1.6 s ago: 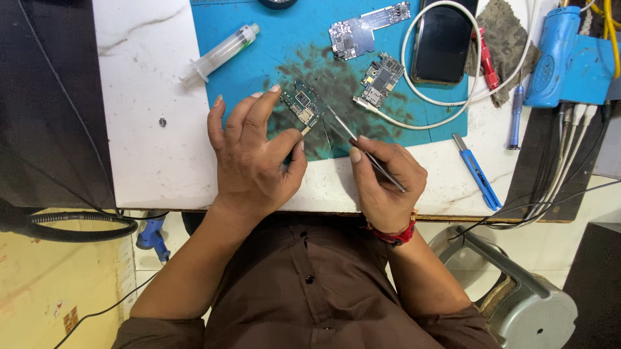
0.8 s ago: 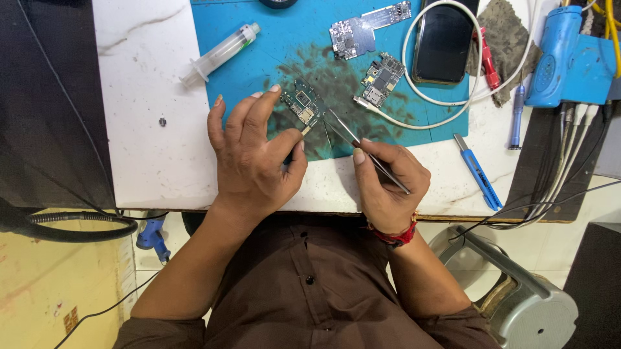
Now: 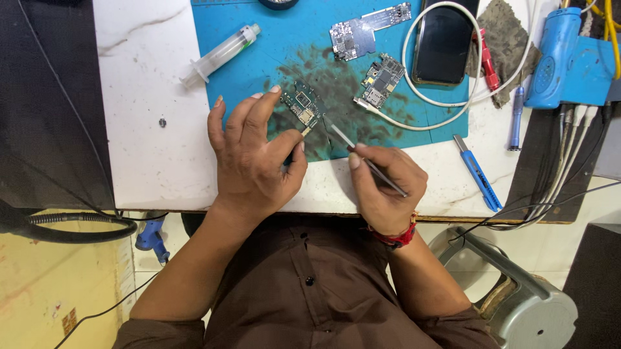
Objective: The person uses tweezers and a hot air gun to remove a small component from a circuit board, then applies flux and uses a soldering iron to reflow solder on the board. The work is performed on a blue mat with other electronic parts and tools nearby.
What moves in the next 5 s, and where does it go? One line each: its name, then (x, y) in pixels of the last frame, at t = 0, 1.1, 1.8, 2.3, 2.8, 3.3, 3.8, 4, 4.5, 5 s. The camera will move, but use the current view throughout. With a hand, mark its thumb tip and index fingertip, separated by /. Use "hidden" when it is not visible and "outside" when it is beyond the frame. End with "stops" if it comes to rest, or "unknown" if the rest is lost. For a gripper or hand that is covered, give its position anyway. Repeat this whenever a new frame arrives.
metal tweezers: (365, 158) (360, 159) (369, 160) (388, 174) (369, 171) (345, 211) (201, 146) (202, 134) (232, 136) (244, 139)
green-handled soldering iron: hidden hidden hidden hidden outside outside outside outside (555, 124) (352, 173)
left hand: (300, 145)/(294, 142) (300, 145)/(295, 143) (305, 149)/(299, 143) (307, 178)/(297, 174) (258, 167)/(227, 143) (316, 203)/(328, 189) (248, 150)/(238, 139) (250, 140)/(237, 128) (270, 135)/(259, 126) (279, 134)/(265, 130)
right hand: (355, 156)/(360, 146) (353, 159)/(355, 147) (361, 159)/(364, 151) (386, 175)/(389, 167) (363, 172)/(369, 166) (329, 212)/(339, 200) (615, 145)/(594, 122) outside outside (348, 167)/(355, 159)

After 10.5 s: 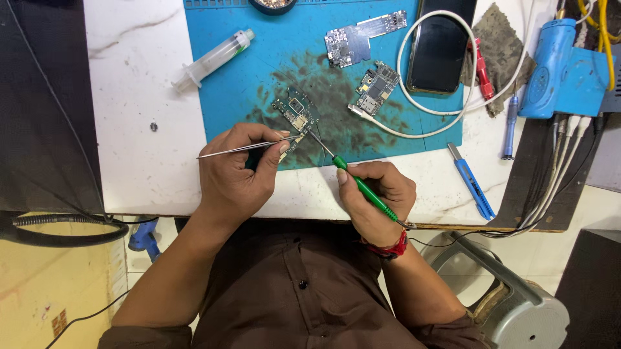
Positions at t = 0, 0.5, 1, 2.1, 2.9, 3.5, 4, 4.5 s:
metal tweezers: (248, 146) (249, 146) (250, 145) (250, 146) (250, 145) (250, 146) (249, 143) (255, 135)
left hand: (286, 140)/(274, 139) (287, 141)/(273, 139) (287, 141)/(275, 138) (288, 140)/(275, 138) (288, 140)/(275, 138) (287, 141)/(275, 138) (285, 140)/(274, 137) (292, 129)/(283, 125)
right hand: (344, 173)/(352, 168) (341, 176)/(348, 172) (341, 175)/(347, 172) (346, 173)/(354, 170) (346, 174)/(355, 172) (346, 174)/(354, 173) (356, 168)/(363, 164) (350, 168)/(359, 166)

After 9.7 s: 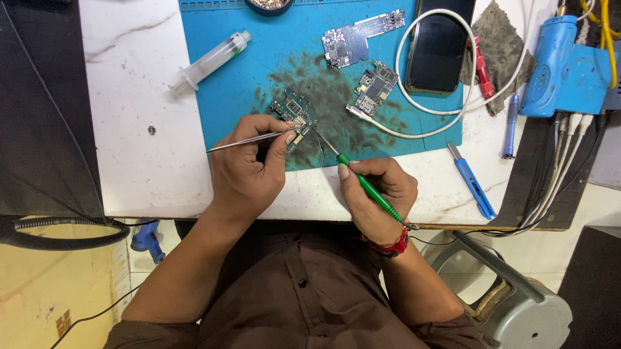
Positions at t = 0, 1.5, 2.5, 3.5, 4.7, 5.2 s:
metal tweezers: (253, 140) (253, 139) (252, 139) (241, 135) (229, 152) (250, 150)
green-handled soldering iron: (358, 175) (358, 176) (360, 176) (369, 168) (365, 152) (367, 181)
green L-shaped circuit board: (296, 116) (296, 116) (296, 116) (296, 116) (306, 131) (301, 125)
left hand: (291, 131)/(283, 129) (291, 132)/(282, 128) (290, 130)/(281, 127) (282, 130)/(272, 124) (268, 146)/(260, 139) (282, 146)/(275, 143)
right hand: (345, 168)/(355, 166) (346, 168)/(355, 166) (346, 168)/(356, 166) (355, 164)/(360, 152) (354, 168)/(371, 133) (350, 170)/(358, 169)

